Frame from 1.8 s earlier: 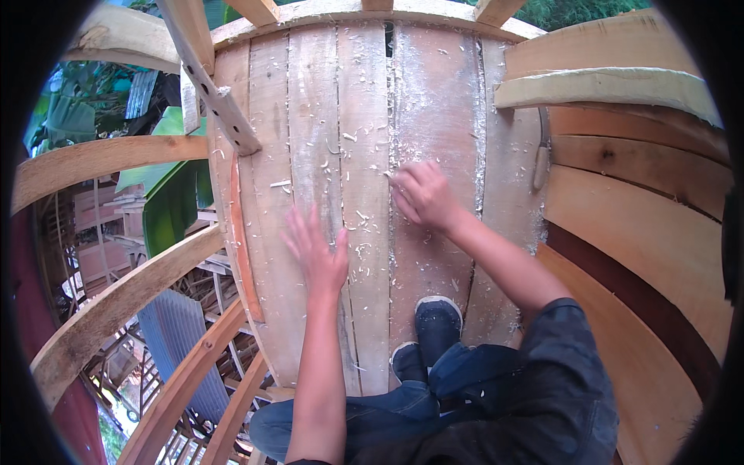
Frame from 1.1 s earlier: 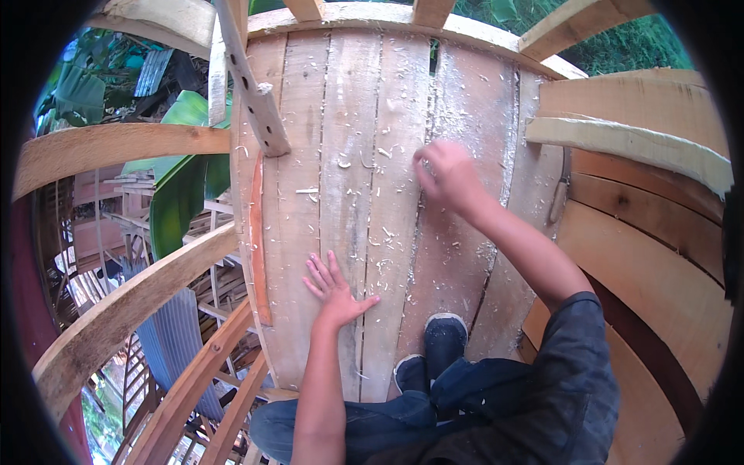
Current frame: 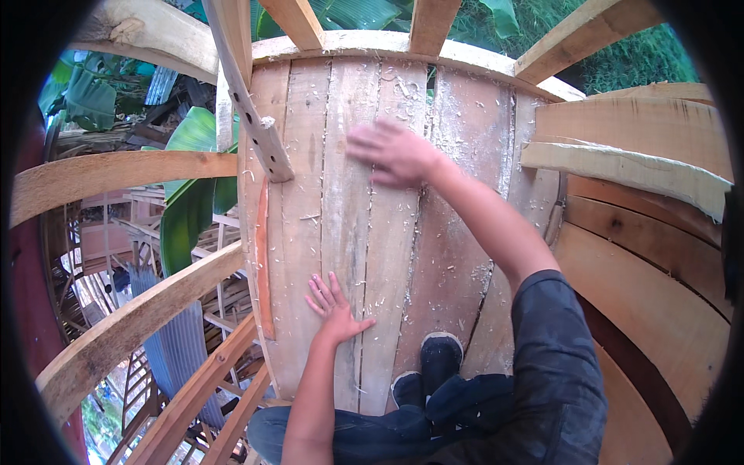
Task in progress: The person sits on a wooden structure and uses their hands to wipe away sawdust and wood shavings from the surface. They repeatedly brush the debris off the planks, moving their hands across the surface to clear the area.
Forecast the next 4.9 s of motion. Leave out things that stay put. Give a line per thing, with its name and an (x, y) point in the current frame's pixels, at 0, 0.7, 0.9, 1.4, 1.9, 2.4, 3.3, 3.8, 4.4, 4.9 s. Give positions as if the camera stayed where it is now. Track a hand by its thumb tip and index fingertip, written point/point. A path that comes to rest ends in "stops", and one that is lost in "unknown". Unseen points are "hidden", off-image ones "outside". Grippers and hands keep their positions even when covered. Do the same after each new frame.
sawdust and wood shavings: (407, 122) (439, 127) (443, 132) (448, 141) (450, 130) (444, 129) (452, 145) stops
right hand: (368, 168)/(352, 140) (417, 105)/(433, 78) (427, 109)/(448, 83) (397, 176)/(393, 142) (384, 167)/(383, 124) (432, 113)/(453, 90) (429, 177)/(430, 178) (431, 223)/(428, 229) (444, 221)/(447, 220) (405, 315)/(407, 313)

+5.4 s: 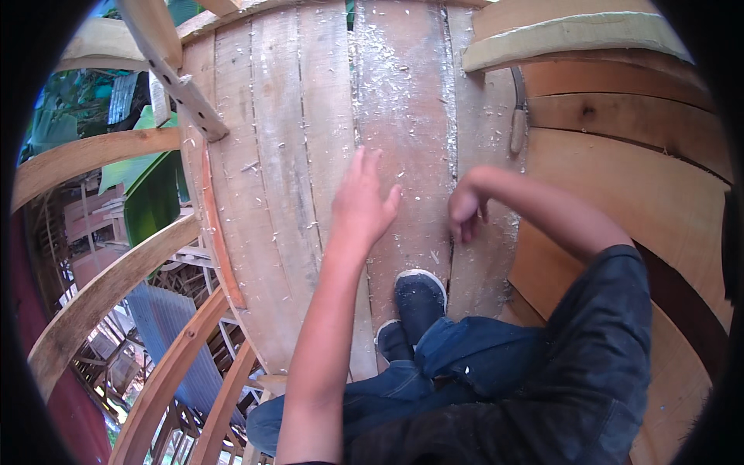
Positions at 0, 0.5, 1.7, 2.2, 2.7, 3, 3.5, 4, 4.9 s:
sawdust and wood shavings: (385, 70) (385, 70) (385, 70) (384, 58) (365, 49) (363, 33) (388, 26) (357, 17) (375, 43)
left hand: (391, 188)/(369, 160) (328, 210)/(284, 193) (339, 221)/(288, 196) stops
right hand: (456, 226)/(459, 236) (437, 163)/(444, 170) (446, 93)/(448, 70) (385, 80)/(406, 50) (337, 85)/(349, 59) (341, 75)/(345, 38) (364, 11)/outside (336, 25)/(359, 3) (358, 61)/(382, 33)

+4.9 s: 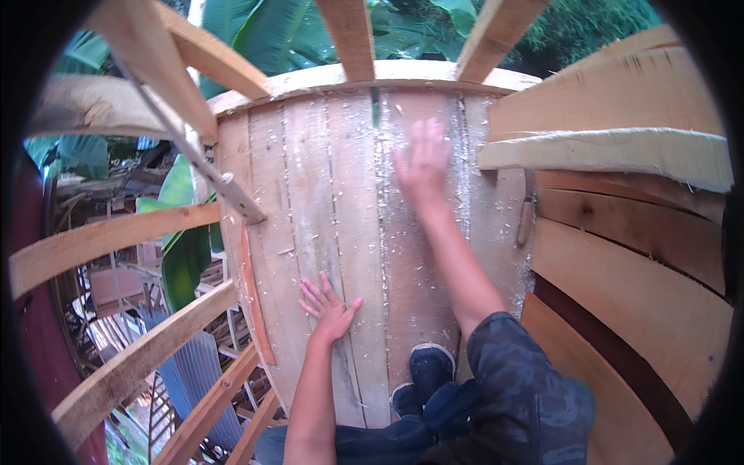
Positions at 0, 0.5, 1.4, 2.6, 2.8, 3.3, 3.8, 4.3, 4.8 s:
sawdust and wood shavings: (401, 139) (376, 145) (386, 126) (397, 146) (394, 141) (400, 169) (404, 174) (404, 172) (396, 146)
right hand: (385, 158)/(407, 128) (323, 190)/(314, 158) (336, 154)/(343, 120) (382, 123)/(388, 111) (383, 121)/(389, 112) (386, 162)/(392, 178) (383, 223)/(391, 229) (402, 192)/(406, 197) (393, 150)/(401, 145)

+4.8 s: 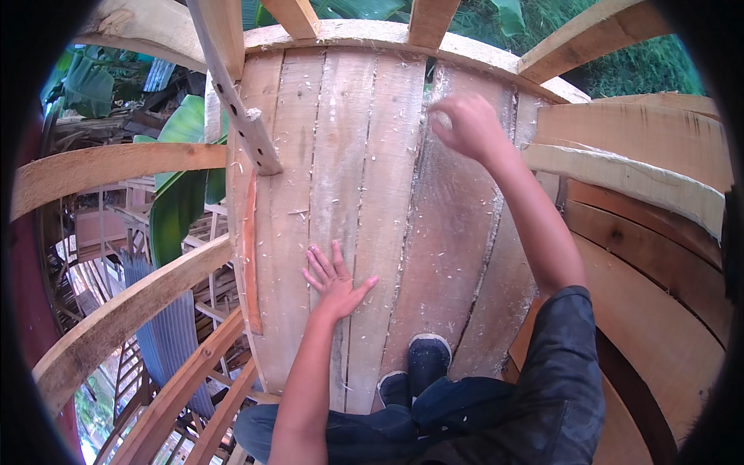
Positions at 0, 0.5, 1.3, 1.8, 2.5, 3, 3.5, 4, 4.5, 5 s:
sawdust and wood shavings: (439, 121) (436, 87) (435, 108) (442, 99) (423, 84) (355, 67) (358, 51) (388, 59) (437, 82) (456, 94)
right hand: (438, 124)/(444, 121) (425, 78)/(437, 71) (407, 108)/(434, 79) (426, 90)/(455, 70) (370, 92)/(392, 61) (311, 103)/(312, 64) (318, 86)/(322, 47) (344, 86)/(346, 52) (422, 86)/(435, 61) (430, 96)/(464, 76)

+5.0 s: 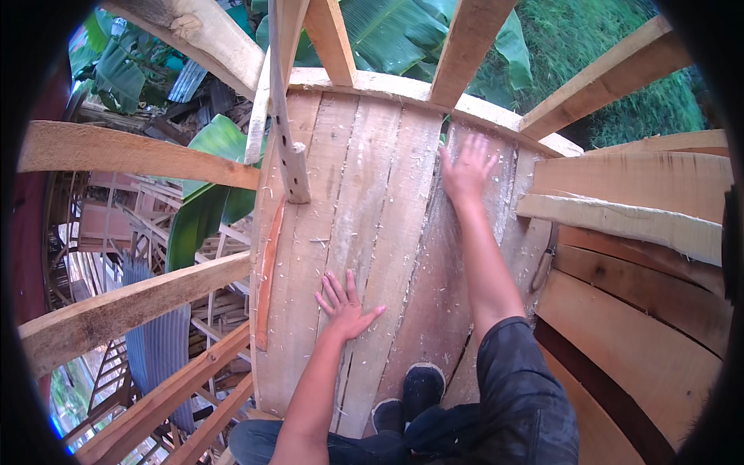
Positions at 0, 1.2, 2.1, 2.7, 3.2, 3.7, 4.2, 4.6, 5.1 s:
sawdust and wood shavings: (463, 149) (464, 152) (465, 147) (442, 134) (451, 179) (433, 184) (443, 140) (418, 165) (399, 142)
right hand: (440, 150)/(470, 133) (453, 145)/(477, 128) (454, 138)/(482, 130) (415, 146)/(436, 125) (436, 181)/(445, 182) (426, 178)/(430, 175) (444, 129)/(449, 130) (401, 150)/(398, 159) (396, 118)/(386, 118)

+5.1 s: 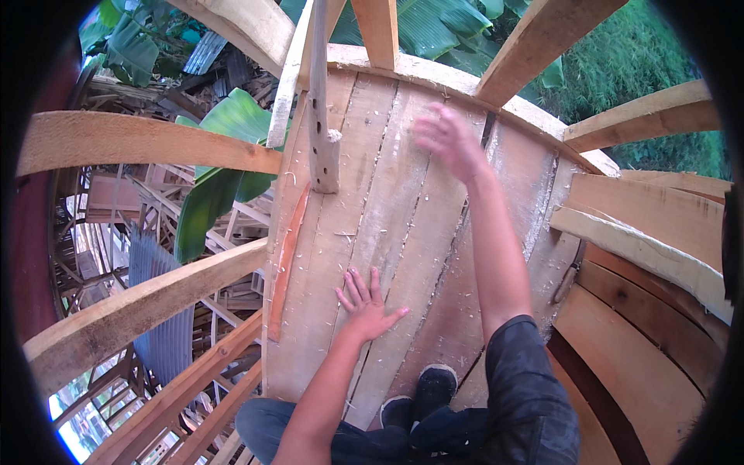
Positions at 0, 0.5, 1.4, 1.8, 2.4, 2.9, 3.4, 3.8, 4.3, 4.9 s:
sawdust and wood shavings: (442, 134) (368, 107) (394, 107) (468, 122) (486, 125) (444, 139) (514, 182) (492, 167) (483, 156) (481, 154)
right hand: (443, 107)/(428, 105) (349, 120)/(352, 97) (362, 131)/(368, 98) (426, 141)/(448, 109) (454, 139)/(473, 114) (392, 159)/(394, 116) (497, 172)/(534, 162) (467, 165)/(502, 146) (443, 173)/(461, 142) (455, 168)/(471, 141)

